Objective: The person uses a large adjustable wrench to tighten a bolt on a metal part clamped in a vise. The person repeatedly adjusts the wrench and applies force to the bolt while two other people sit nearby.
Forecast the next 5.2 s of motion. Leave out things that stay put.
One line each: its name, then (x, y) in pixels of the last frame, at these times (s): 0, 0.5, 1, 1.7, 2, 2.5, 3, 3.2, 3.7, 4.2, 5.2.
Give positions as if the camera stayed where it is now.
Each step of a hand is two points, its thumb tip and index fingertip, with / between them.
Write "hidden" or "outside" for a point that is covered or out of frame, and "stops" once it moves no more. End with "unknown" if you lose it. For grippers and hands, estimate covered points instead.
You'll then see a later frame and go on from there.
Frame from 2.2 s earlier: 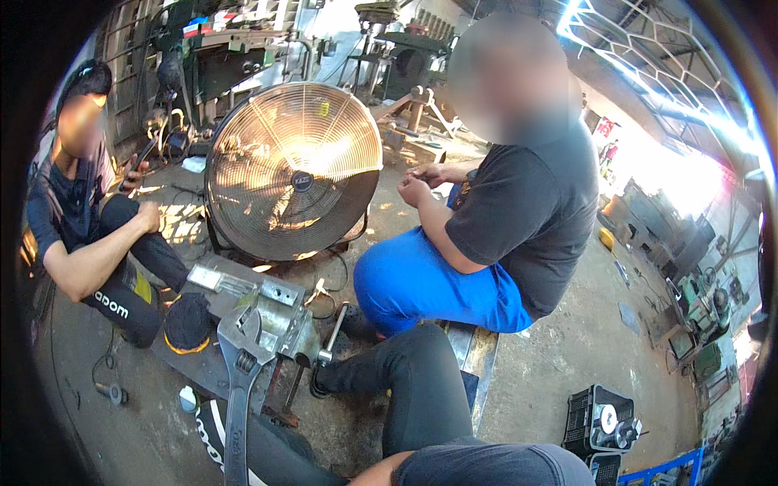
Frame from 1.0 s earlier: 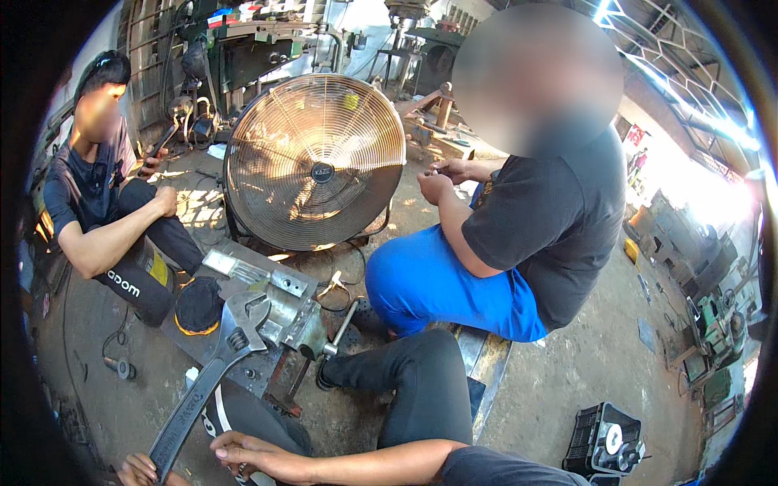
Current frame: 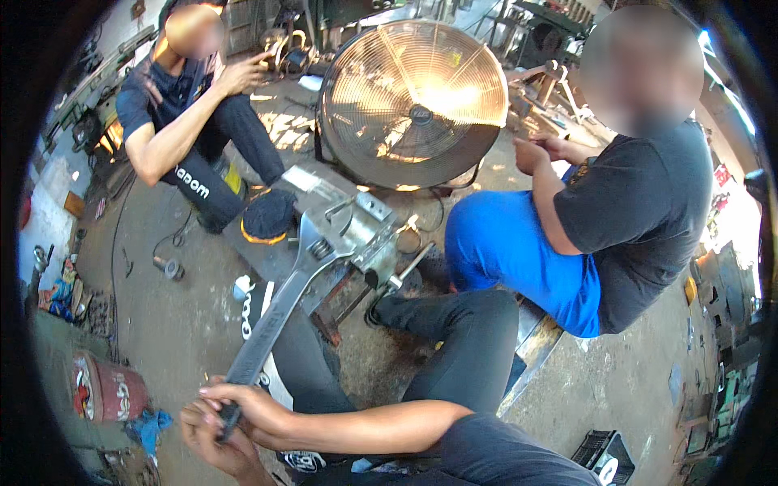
large adjustable wrench: (277, 316) (303, 339) (393, 322) (402, 321) (401, 325) (386, 324) (375, 319) (324, 327) (390, 319) (392, 308) (307, 329)
left hand: (193, 416)/(205, 426) (361, 241)/(351, 221) (367, 268)/(344, 226) (353, 265)/(354, 235) (357, 274)/(354, 240) (349, 271)/(345, 240) (341, 271)/(351, 243) (327, 268)/(354, 249) (358, 269)/(369, 232) (348, 263)/(357, 233) (311, 267)/(349, 245)
right hand: (204, 393)/(220, 402) (255, 410)/(281, 424) (406, 411)/(411, 399) (442, 417)/(459, 384) (449, 420)/(461, 391) (441, 407)/(452, 387) (384, 409)/(380, 423) (289, 399)/(293, 426) (393, 417)/(399, 426) (429, 389)/(450, 409) (255, 404)/(274, 427)

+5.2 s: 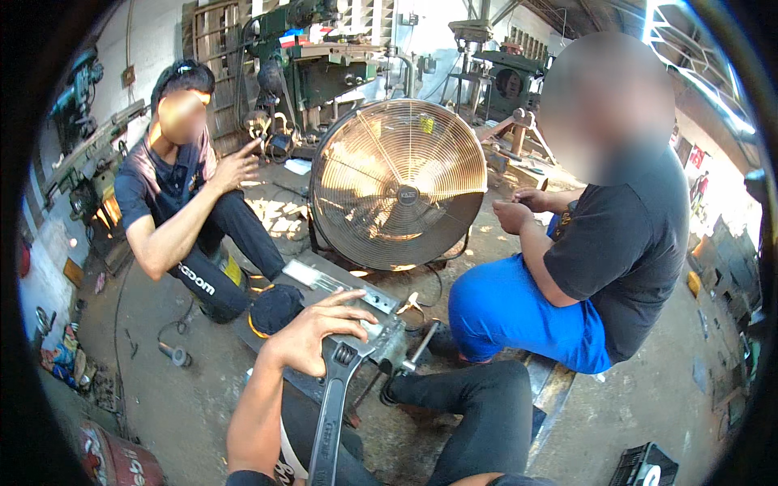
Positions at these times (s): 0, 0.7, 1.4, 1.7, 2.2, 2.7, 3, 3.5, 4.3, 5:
large adjustable wrench: (331, 419) (413, 390) (438, 330) (417, 397) (341, 412) (439, 302) (400, 253) (437, 300) (428, 358) (430, 360)
left hand: (327, 362)/(360, 340) (376, 372)/(366, 322) (400, 336)/(358, 308) (377, 337)/(365, 316) (364, 338)/(360, 330) (381, 315)/(352, 300) (377, 303)/(338, 291) (378, 334)/(352, 300) (374, 333)/(364, 312) (373, 335)/(362, 313)
right hand: outside (462, 471)/(456, 455) (514, 366)/(497, 354) (457, 465)/(454, 441) outside (520, 300)/(521, 286) (449, 204)/(444, 203) (509, 299)/(510, 288) (484, 398)/(494, 387) (487, 404)/(498, 392)

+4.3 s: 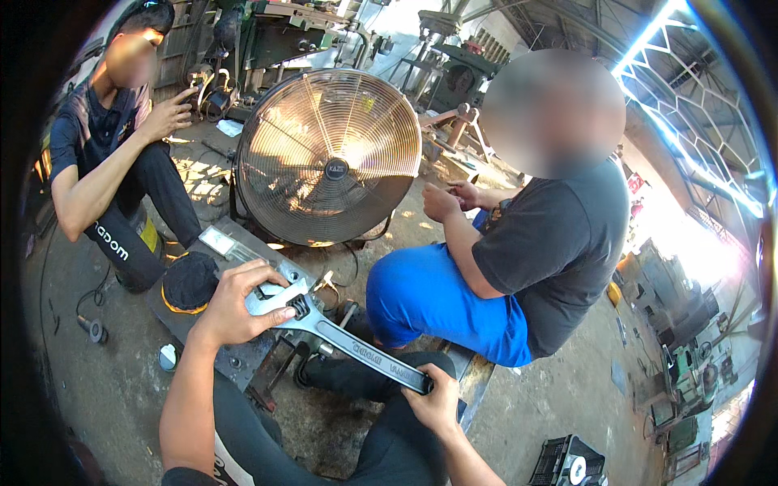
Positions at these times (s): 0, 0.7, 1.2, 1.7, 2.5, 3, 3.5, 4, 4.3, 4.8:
large adjustable wrench: (348, 343) (350, 346) (351, 351) (348, 375) (290, 400) (323, 396) (358, 285) (318, 228) (359, 295) (302, 401)
left hand: (292, 314)/(281, 289) (290, 316)/(279, 290) (290, 315)/(280, 289) (287, 321)/(282, 293) (260, 314)/(281, 304) (270, 317)/(285, 299) (297, 304)/(271, 277) (294, 295)/(255, 273) (286, 321)/(267, 271) (249, 325)/(239, 276)
right hand: (405, 386)/(416, 375) (408, 393)/(420, 381) (409, 400)/(423, 389) (402, 451)/(404, 430) outside outside (450, 291)/(446, 279) (373, 191)/(366, 182) (449, 318)/(454, 304) (315, 483)/(310, 472)

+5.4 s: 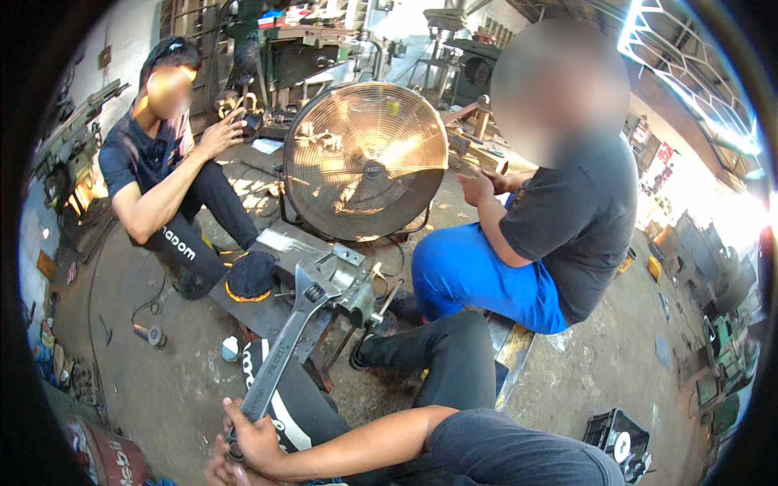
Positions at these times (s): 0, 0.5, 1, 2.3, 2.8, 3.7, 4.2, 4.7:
large adjustable wrench: (280, 355) (270, 357) (239, 329) (237, 312) (299, 350) (344, 357) (341, 369) (316, 373)
left hand: (215, 456)/(219, 446) (181, 408)/(199, 426) (139, 350)/(150, 367) (145, 315)/(143, 329) (244, 453)/(253, 469) (354, 317)/(353, 331) (342, 270)/(324, 270) (337, 269)/(317, 269)
right hand: (224, 402)/(229, 421) (306, 408)/(305, 390) (304, 308)/(295, 286) (299, 305)/(298, 290) (281, 424)/(271, 413) (359, 413)/(349, 433) (362, 434)/(343, 433) (383, 454)/(352, 425)

